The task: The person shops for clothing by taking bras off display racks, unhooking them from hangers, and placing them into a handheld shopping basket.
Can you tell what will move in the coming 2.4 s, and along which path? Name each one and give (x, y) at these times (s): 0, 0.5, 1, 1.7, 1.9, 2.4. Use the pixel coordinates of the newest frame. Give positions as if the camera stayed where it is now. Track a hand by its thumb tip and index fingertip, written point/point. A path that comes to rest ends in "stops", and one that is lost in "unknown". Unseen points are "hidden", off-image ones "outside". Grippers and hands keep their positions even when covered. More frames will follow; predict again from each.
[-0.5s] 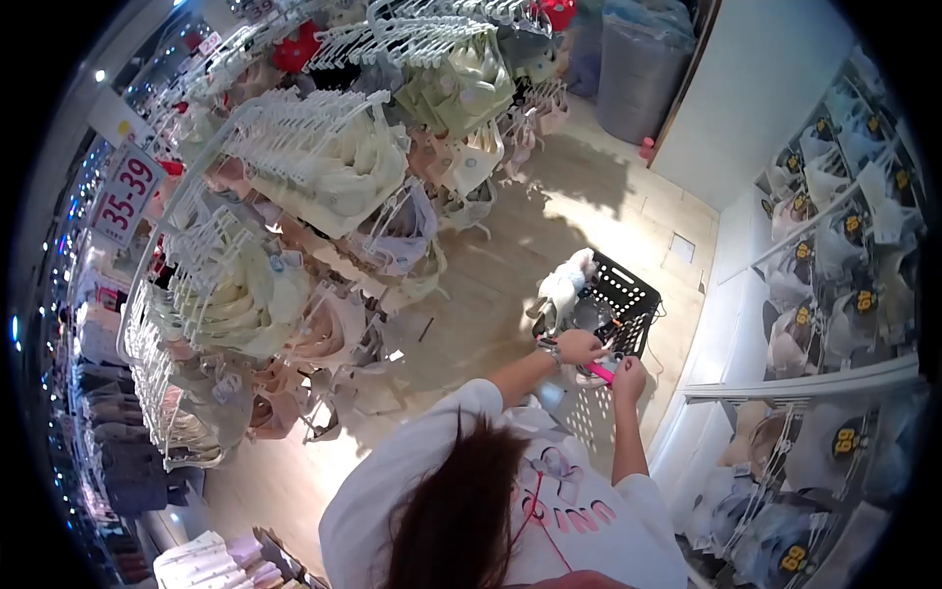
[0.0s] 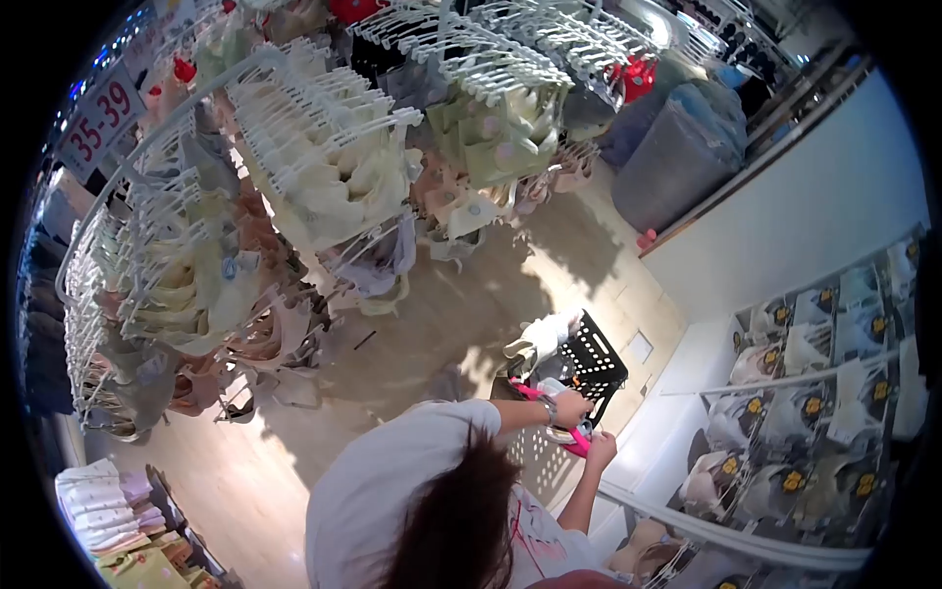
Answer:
black shopping basket with pink handle: (568, 375) (585, 345) (615, 330) (642, 307) (647, 296) (647, 296)
light grey bra: (553, 393) (578, 354) (612, 336) (668, 335) (681, 295) (704, 168)
left hand: (580, 418)/(586, 413) (609, 385)/(610, 380) (637, 361)/(637, 359) (670, 318)/(666, 323) (696, 258)/(698, 262) (692, 135)/(695, 131)
right hand: (595, 438)/(602, 432) (621, 405)/(620, 401) (654, 380)/(654, 376) (686, 347)/(686, 345) (724, 335)/(723, 335) (750, 213)/(748, 211)

